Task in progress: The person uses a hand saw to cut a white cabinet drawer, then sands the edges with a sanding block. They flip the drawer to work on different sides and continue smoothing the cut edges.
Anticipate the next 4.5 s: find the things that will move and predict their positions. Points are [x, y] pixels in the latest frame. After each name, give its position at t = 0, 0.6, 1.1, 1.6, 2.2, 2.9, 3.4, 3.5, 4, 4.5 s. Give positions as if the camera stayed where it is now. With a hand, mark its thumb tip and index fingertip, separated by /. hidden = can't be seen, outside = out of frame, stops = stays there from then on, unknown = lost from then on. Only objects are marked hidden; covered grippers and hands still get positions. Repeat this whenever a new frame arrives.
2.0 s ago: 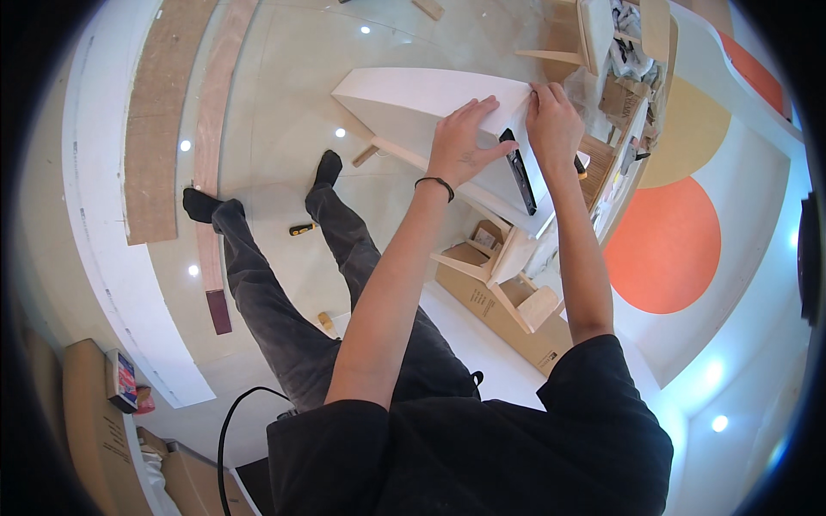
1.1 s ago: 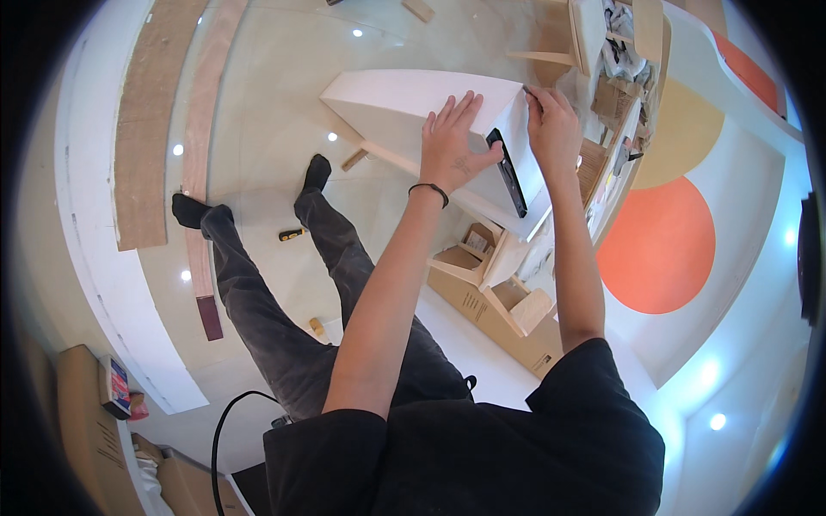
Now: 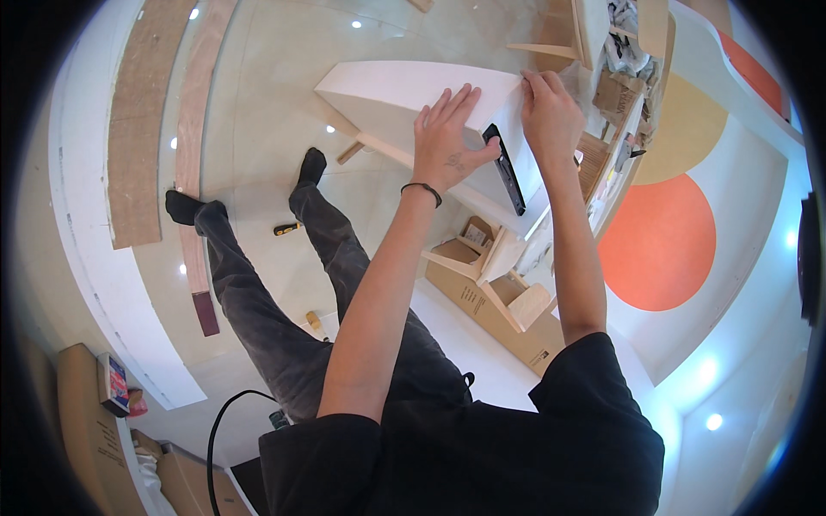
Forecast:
right hand: [529, 86]/[525, 75] [493, 138]/[482, 124] [530, 82]/[527, 77] [529, 88]/[523, 78] [504, 125]/[498, 112] [529, 83]/[527, 77] [506, 114]/[502, 102] [496, 128]/[492, 116] [531, 81]/[529, 77] [527, 83]/[525, 76]

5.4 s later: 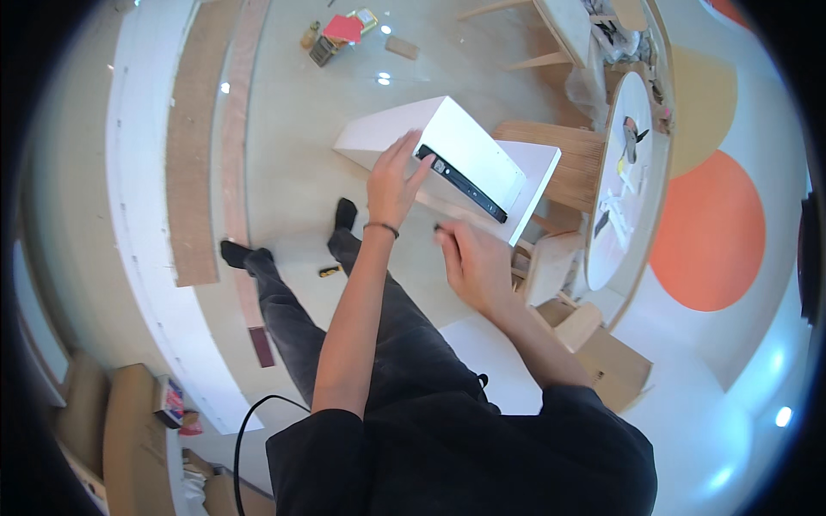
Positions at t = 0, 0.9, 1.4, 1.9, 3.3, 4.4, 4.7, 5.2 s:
white cabinet drawer with black slide rail: [454, 161] [432, 162] [438, 168] [446, 168] [439, 169] [455, 169] stops
dark folded sandpaper pad: [439, 228] [447, 322] [477, 284] [558, 186] [504, 166] [416, 125] [439, 106] [433, 111]
left hand: [425, 160]/[418, 135] [314, 137]/[309, 123] [391, 142]/[391, 125] [399, 136]/[392, 115] [419, 147]/[379, 137] [432, 151]/[390, 139] stops
right hand: [443, 238]/[446, 235] [447, 315]/[449, 315] [475, 286]/[476, 281] [553, 187]/[561, 175] [504, 189]/[508, 155] [430, 143]/[415, 112] [439, 130]/[435, 95] [436, 141]/[427, 100]

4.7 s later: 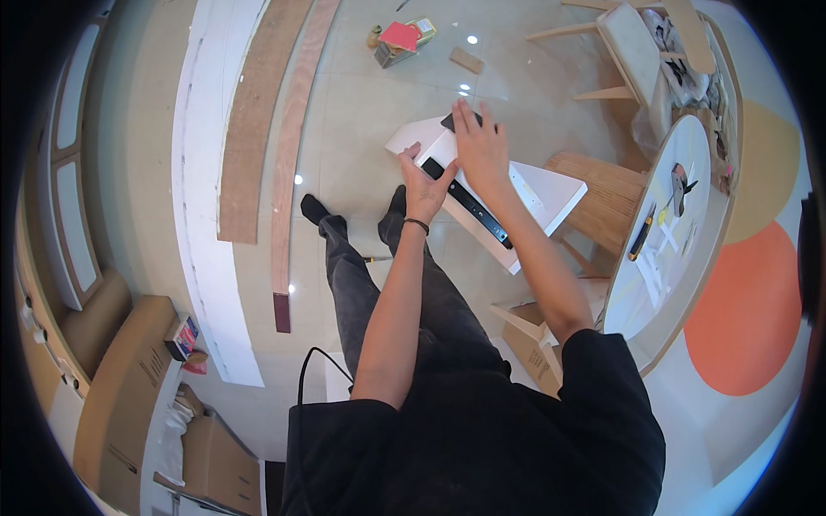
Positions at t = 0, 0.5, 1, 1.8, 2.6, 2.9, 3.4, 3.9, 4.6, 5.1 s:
white cabinet drawer with black slide rail: [488, 190] [489, 190] [489, 190] [485, 186] [487, 187] [485, 187] [487, 186] [482, 185] [506, 202] [506, 202]
dark folded sandpaper pad: [460, 123] [456, 127] [455, 119] [459, 118] [458, 143] [452, 146] [446, 157] [492, 91] [488, 294] [485, 273]
left hand: [455, 167]/[418, 149] [453, 167]/[417, 150] [456, 166]/[419, 148] [464, 165]/[419, 148] [465, 163]/[421, 146] [465, 163]/[423, 147] [465, 165]/[423, 145] [463, 164]/[424, 146] [529, 195]/[544, 152] [557, 241]/[567, 234]
right hand: [458, 146]/[456, 111] [456, 156]/[450, 115] [460, 145]/[454, 106] [470, 137]/[461, 101] [465, 160]/[448, 127] [460, 150]/[448, 113] [451, 161]/[443, 125] [494, 108]/[496, 76] [473, 288]/[510, 290] [472, 262]/[511, 281]

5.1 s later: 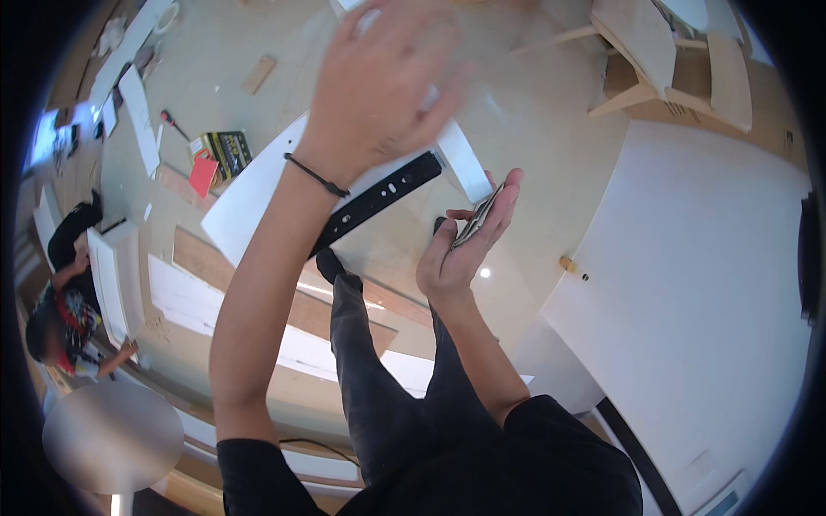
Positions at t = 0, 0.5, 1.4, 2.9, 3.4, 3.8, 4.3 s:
white cabinet drawer with black slide rail: [336, 168] [346, 166] [359, 163] [352, 161] [348, 159] [355, 151] [372, 153]
dark folded sandpaper pad: [478, 217] [509, 201] [472, 193] [486, 228] [507, 230] [477, 233] [431, 238]
left hand: [456, 55]/[444, 27] [487, 101]/[467, 110] [464, 120]/[442, 114] [476, 129]/[465, 119] [482, 130]/[473, 119] [477, 135]/[470, 124] [466, 128]/[451, 116]
right hand: [455, 220]/[514, 181] [471, 217]/[547, 182] [452, 181]/[511, 179] [453, 231]/[543, 206] [467, 234]/[552, 204] [467, 226]/[530, 193] [440, 237]/[498, 227]

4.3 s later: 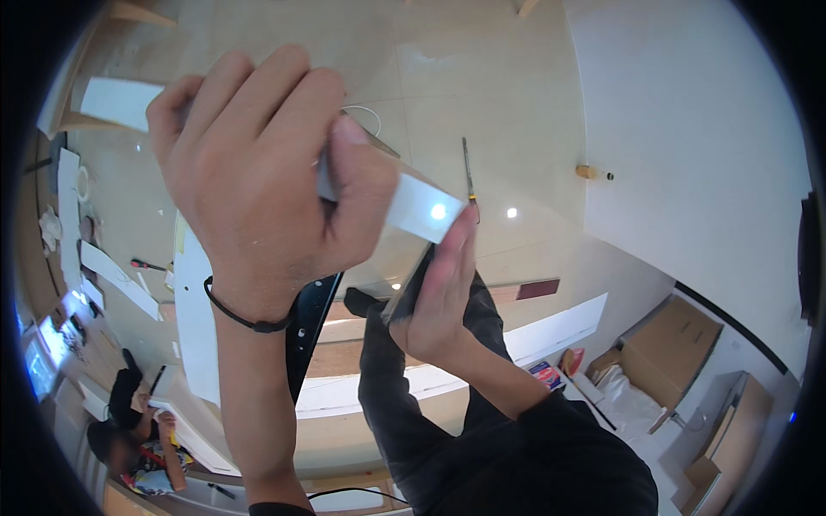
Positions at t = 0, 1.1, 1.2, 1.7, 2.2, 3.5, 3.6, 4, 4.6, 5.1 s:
white cabinet drawer with black slide rail: [271, 232] [276, 229] [271, 229] [265, 226] [256, 210] [263, 221] [263, 230] [253, 224] [254, 230] [256, 235]
dark folded sandpaper pad: [410, 284] [411, 238] [406, 234] [380, 239] [365, 255] [466, 259] [437, 267] [351, 216] hidden hidden
left hand: [341, 126]/[315, 123] [191, 84]/[128, 51] [186, 88]/[123, 60] [184, 101]/[136, 53] [176, 101]/[135, 61] [195, 106]/[144, 63] [200, 105]/[147, 60] [205, 114]/[146, 74] [331, 77]/[328, 45] [352, 86]/[351, 61]
right hand: [425, 266]/[488, 224] [353, 238]/[376, 228] [345, 242]/[369, 231] [329, 275]/[329, 270] [316, 303]/[307, 284] [442, 276]/[478, 210] [403, 275]/[466, 201] [334, 263]/[415, 172] [364, 265]/[445, 179] [383, 283]/[453, 177]

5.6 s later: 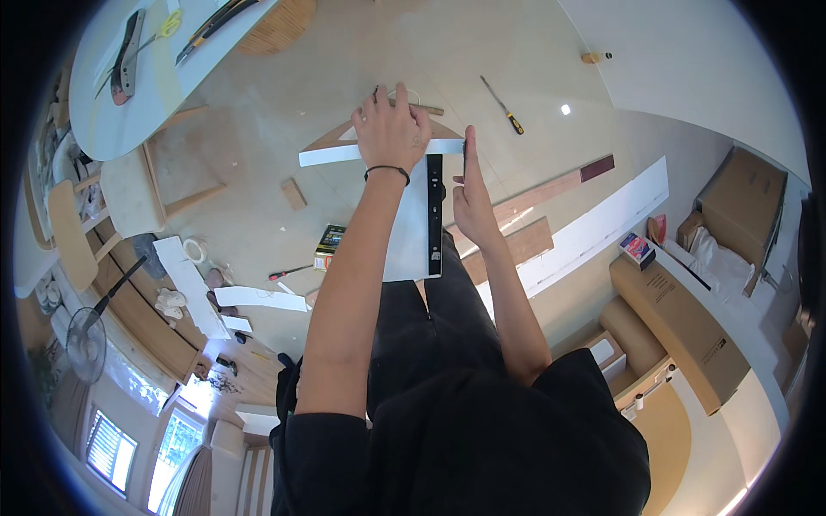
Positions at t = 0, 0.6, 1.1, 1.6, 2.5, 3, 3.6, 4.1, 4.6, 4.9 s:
white cabinet drawer with black slide rail: [400, 184] [402, 188] [400, 188] [395, 186] [450, 163] [457, 157] [461, 157] [465, 159] [461, 155] [458, 155]
dark folded sandpaper pad: hidden [484, 229] [452, 162] [441, 182] [437, 190] [425, 185] [415, 229] [432, 212] [425, 194] [423, 194]
left hand: [410, 108]/[398, 85] [455, 150]/[442, 139] [431, 116]/[423, 110] [437, 116]/[429, 104] [441, 105]/[432, 108] [438, 103]/[429, 106] [430, 105]/[421, 105] [427, 166]/[434, 145] [431, 170]/[427, 146] [429, 172]/[427, 148]
right hand: [462, 181]/[470, 123] [470, 241]/[492, 213] [440, 193]/[473, 143] [447, 213]/[464, 158] [418, 213]/[462, 168] [413, 194]/[440, 160] [398, 241]/[427, 198] [414, 225]/[445, 187] [406, 213]/[438, 164] [404, 216]/[436, 168]

